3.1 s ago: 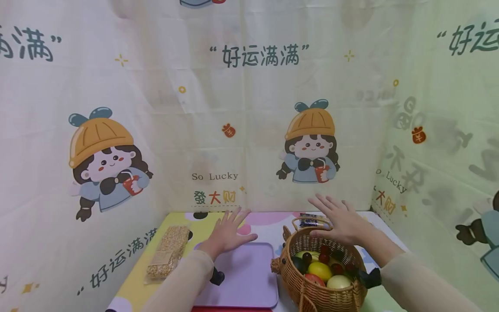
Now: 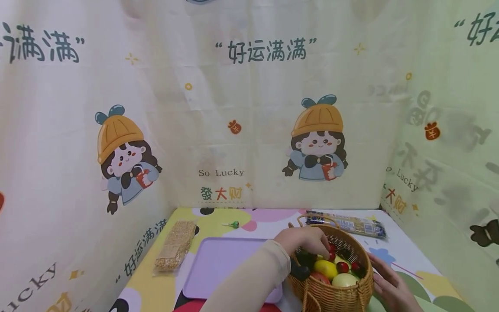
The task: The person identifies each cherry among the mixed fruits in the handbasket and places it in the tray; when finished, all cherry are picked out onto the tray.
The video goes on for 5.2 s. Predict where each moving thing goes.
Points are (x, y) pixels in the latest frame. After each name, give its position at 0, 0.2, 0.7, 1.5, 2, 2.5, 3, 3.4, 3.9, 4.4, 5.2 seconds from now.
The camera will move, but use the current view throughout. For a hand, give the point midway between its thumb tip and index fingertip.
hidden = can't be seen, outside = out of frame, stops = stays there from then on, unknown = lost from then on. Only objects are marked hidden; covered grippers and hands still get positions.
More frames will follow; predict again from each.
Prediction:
dark purple cherry: hidden hidden hidden hidden hidden (299, 207) (270, 215) (263, 229) (262, 243) stops
left hand: (333, 259) (334, 259) (322, 262) (327, 255) (328, 243) (305, 211) (273, 217) (265, 233) (265, 248) (264, 252) (268, 244)

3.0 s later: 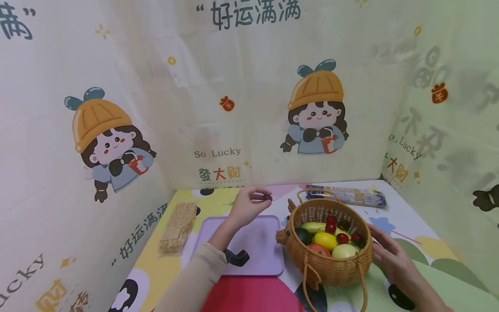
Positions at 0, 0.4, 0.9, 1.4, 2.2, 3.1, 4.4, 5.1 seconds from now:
dark purple cherry: (267, 198) (261, 211) (261, 224) (261, 227) stops
left hand: (271, 199) (264, 214) (265, 228) (264, 232) (268, 224) (320, 228) (340, 226) (343, 233)

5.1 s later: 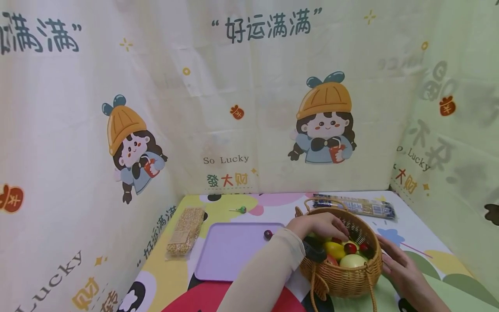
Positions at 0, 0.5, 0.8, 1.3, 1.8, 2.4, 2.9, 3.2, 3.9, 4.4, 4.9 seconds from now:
red cherry: (338, 239) (339, 236) (341, 237) (346, 229) (338, 222) (305, 216) (266, 210) (255, 221) (244, 232) (246, 234) (248, 235)
left hand: (350, 241) (346, 243) (350, 239) (353, 235) (345, 227) (311, 220) (272, 215) (260, 223) (248, 235) (250, 238) (251, 240)

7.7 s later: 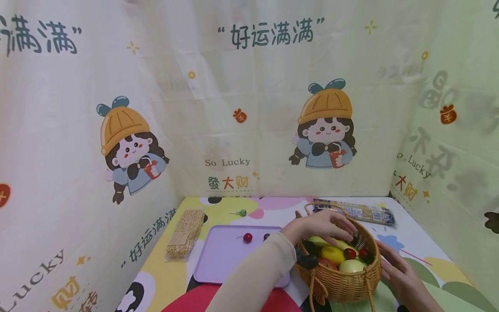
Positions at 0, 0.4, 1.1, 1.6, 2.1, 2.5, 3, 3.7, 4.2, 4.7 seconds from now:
red cherry: (350, 254) (350, 254) (351, 256) (351, 257) (352, 242) (340, 236) (314, 231) (251, 225) (227, 233) (224, 237)
left hand: (356, 238) (354, 246) (357, 260) (355, 261) (356, 244) (343, 238) (314, 233) (252, 227) (229, 236) (226, 241)

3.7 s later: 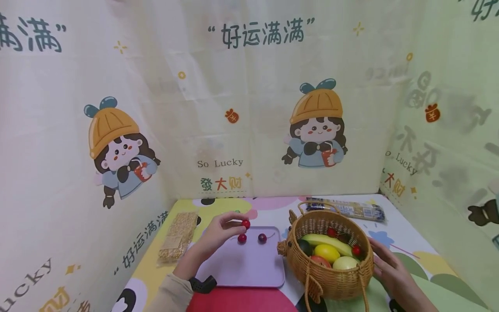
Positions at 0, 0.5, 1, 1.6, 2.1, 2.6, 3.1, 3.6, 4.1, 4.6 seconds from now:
red cherry: (246, 224) (221, 234) (219, 238) stops
left hand: (246, 227) (223, 237) (220, 242) (222, 245) (231, 237) (265, 243) (296, 243) (332, 240) (351, 235) (356, 239)

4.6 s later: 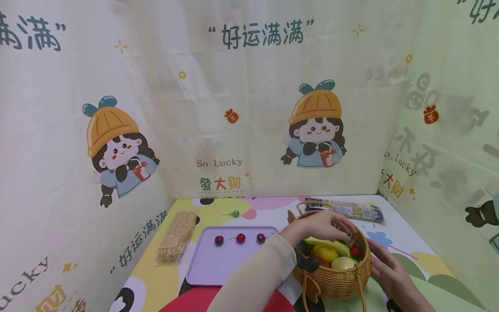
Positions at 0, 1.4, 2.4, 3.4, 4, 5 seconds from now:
red cherry: (354, 251) (354, 250) (343, 231) (285, 241) (258, 252) (261, 267)
left hand: (354, 239) (359, 255) (349, 235) (288, 244) (260, 257) (263, 273)

